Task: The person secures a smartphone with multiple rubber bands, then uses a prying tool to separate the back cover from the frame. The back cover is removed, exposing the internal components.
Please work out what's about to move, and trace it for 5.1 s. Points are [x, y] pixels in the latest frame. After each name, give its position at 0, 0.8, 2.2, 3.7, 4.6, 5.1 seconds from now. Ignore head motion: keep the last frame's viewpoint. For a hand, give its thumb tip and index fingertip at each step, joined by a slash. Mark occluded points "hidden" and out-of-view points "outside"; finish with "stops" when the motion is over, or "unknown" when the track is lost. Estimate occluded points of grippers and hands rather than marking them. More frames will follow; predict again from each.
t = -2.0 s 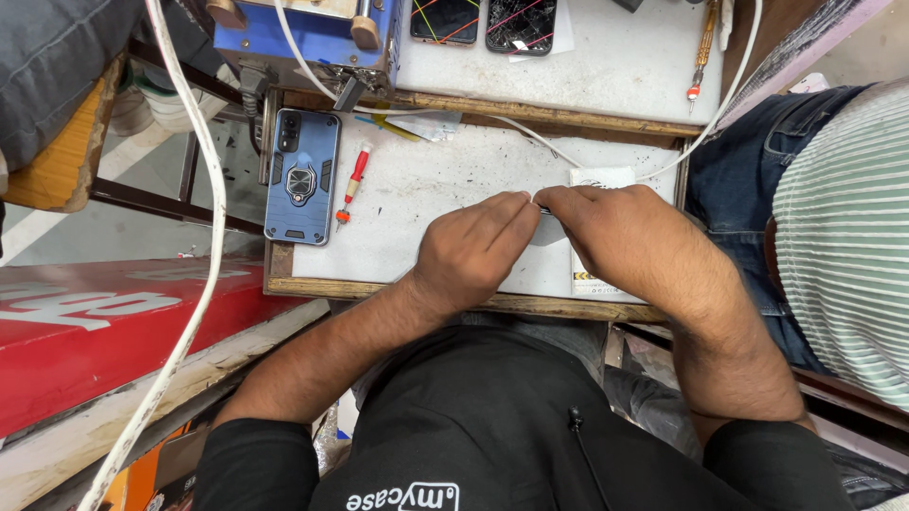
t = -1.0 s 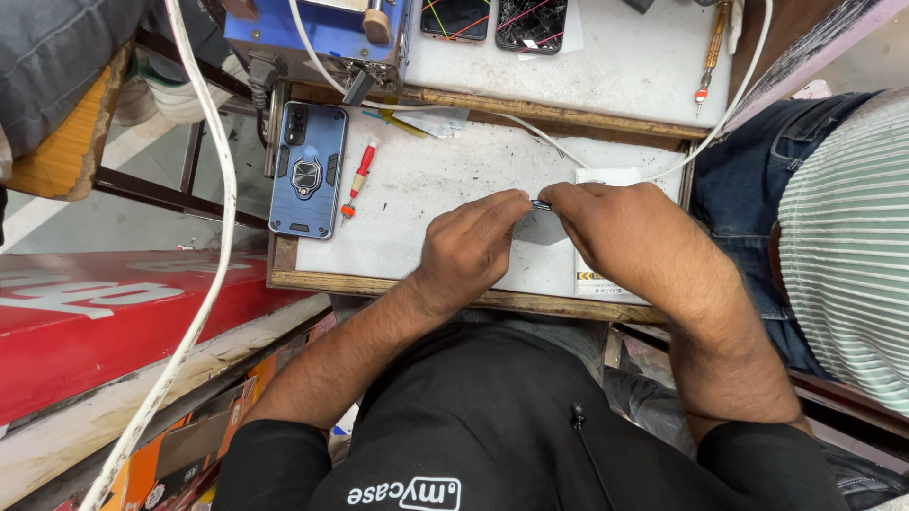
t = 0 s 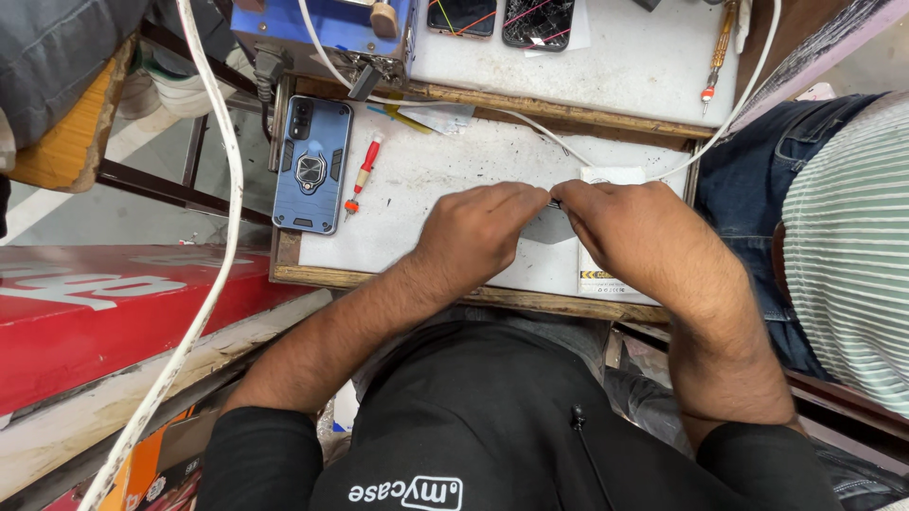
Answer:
left hand: [512, 212]/[537, 194] [511, 210]/[526, 195] [520, 214]/[529, 200] [506, 203]/[526, 178] [520, 214]/[521, 205] [522, 207]/[525, 197]
right hand: [571, 214]/[561, 192] [582, 222]/[553, 188] [568, 213]/[551, 191] [555, 199]/[541, 176] [567, 209]/[554, 187] [567, 204]/[556, 183]

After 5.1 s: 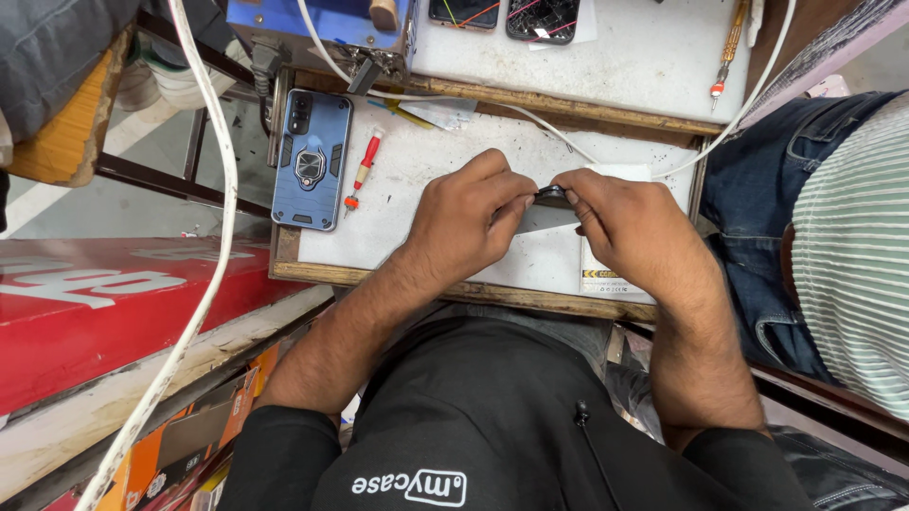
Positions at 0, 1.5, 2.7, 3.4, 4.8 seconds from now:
black smartphone: [545, 209] [525, 220] [520, 204] [507, 200] [508, 204]
left hand: [525, 203]/[528, 193] [455, 181]/[458, 170] [460, 232]/[463, 220] [491, 215]/[493, 175] [368, 74]/[343, 57]
right hand: [571, 200]/[560, 178] [575, 199]/[553, 189] [578, 165]/[561, 151] [519, 185]/[533, 153] [524, 210]/[528, 204]

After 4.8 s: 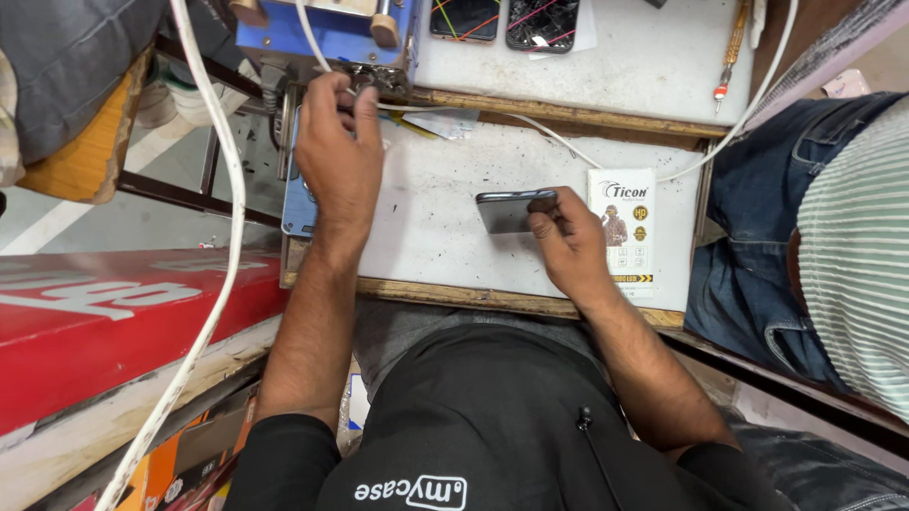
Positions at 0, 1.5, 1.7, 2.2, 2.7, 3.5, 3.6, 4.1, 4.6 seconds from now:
black smartphone: [514, 210] [527, 210] [531, 206] [536, 204] [535, 203] [531, 208] [533, 207] [537, 215] [542, 213]
left hand: [374, 87]/[350, 72] [500, 207]/[519, 183] [513, 208]/[524, 180] [527, 191]/[532, 165] [526, 186]/[538, 160] [520, 199]/[530, 176] [528, 197]/[534, 173] [532, 199]/[540, 184] [533, 213]/[543, 186]
right hand: [531, 216]/[534, 210] [541, 198]/[523, 185] [539, 194]/[523, 179] [545, 180]/[533, 167] [548, 179]/[535, 164] [533, 188]/[516, 181] [533, 184]/[518, 177] [560, 188]/[538, 180] [560, 203]/[543, 183]

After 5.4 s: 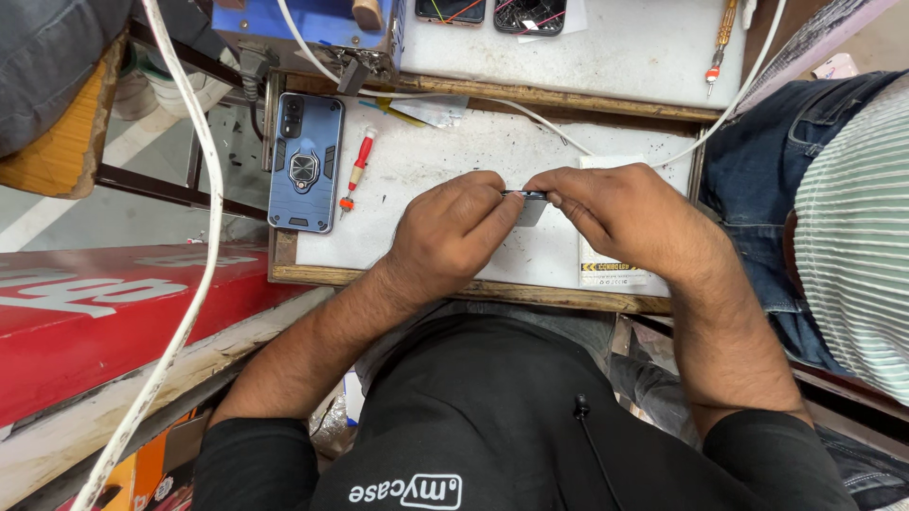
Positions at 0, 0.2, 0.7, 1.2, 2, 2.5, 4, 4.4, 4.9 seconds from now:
black smartphone: [530, 207] [531, 204] [531, 206] [512, 202] [502, 200] [493, 202] [526, 191] [528, 182] [485, 163]
left hand: [509, 208]/[516, 191] [520, 199]/[524, 188] [498, 203]/[520, 187] [485, 186]/[481, 176] [495, 192]/[482, 156] [490, 188]/[487, 176] [489, 223]/[494, 201] [506, 174]/[508, 162] [456, 163]/[450, 167]
right hand: [552, 204]/[534, 181] [553, 201]/[536, 176] [557, 199]/[538, 171] [554, 196]/[532, 173] [530, 201]/[516, 174] [512, 206]/[502, 185] [537, 195]/[568, 135] [513, 193]/[532, 118] [470, 190]/[474, 112]

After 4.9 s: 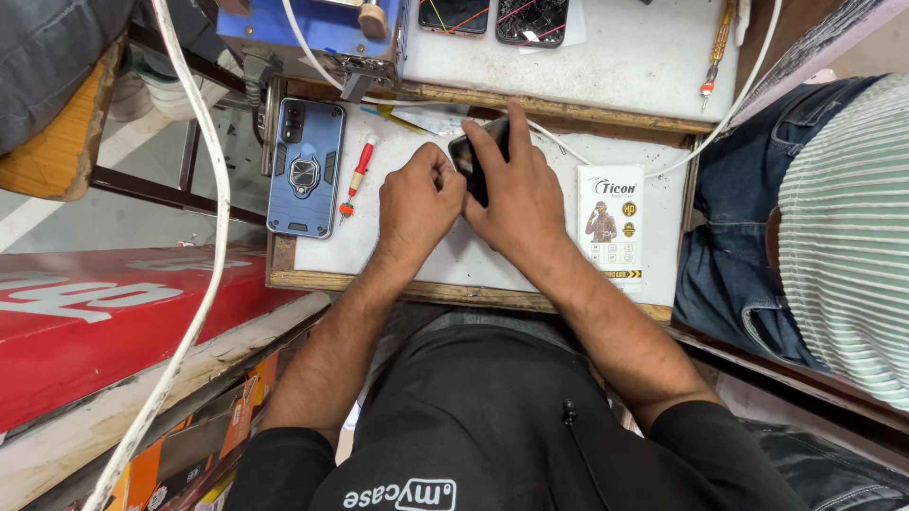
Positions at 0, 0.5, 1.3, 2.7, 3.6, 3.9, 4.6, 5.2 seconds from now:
black smartphone: [483, 170] [490, 176] [483, 174] [479, 184] [531, 165] [523, 175] [533, 183] [528, 182]
left hand: [454, 170]/[448, 173] [468, 163]/[472, 164] [462, 153]/[466, 161] [460, 157]/[460, 164] [488, 238]/[497, 197] [483, 244]/[488, 206] stops
right hand: [468, 197]/[473, 120] [470, 197]/[483, 119] [468, 201]/[477, 124] [465, 215]/[471, 137] [518, 157]/[568, 95] [506, 177]/[571, 107] [522, 183]/[579, 119] [517, 198]/[567, 115]

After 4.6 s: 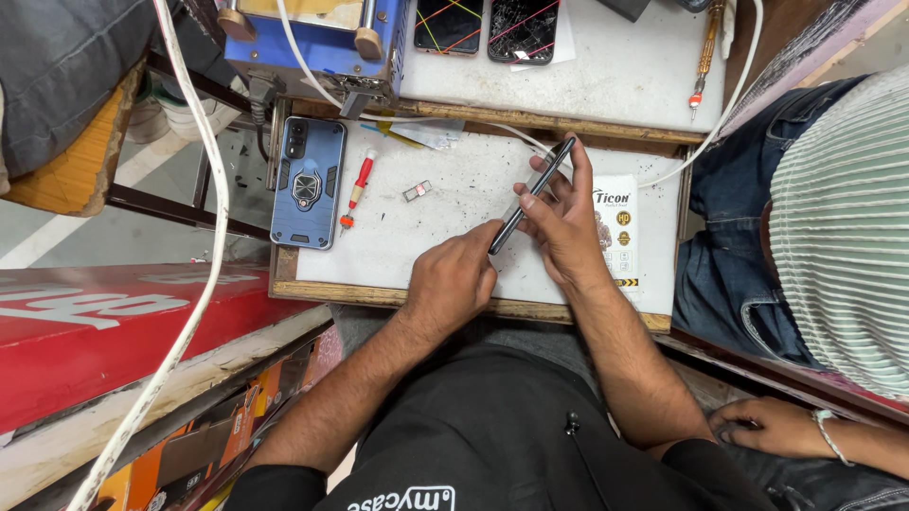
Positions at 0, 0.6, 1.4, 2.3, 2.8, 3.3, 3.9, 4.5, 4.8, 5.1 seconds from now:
black smartphone: [531, 196] [527, 195] [531, 193] [518, 181] [514, 184] [511, 200] [522, 205] [551, 206] [575, 201] [577, 200]
black phone back cover: hidden hidden hidden hidden hidden hidden [518, 199] [483, 191] [478, 217] [480, 226]
left hand: [482, 264]/[494, 221] [478, 260]/[489, 218] [490, 260]/[495, 215] [499, 182]/[499, 161] [490, 185]/[494, 149] [511, 206]/[514, 156] [506, 211]/[510, 162] [470, 173]/[473, 139] [464, 184]/[469, 160] [430, 173]/[430, 157]
right hand: [520, 196]/[576, 134] [515, 210]/[564, 130] [526, 205]/[553, 121] [482, 205]/[533, 141] [482, 203]/[529, 142] [495, 221]/[544, 132] [513, 237]/[545, 134] [556, 217]/[564, 129] [610, 161]/[575, 128] [625, 168]/[588, 128]

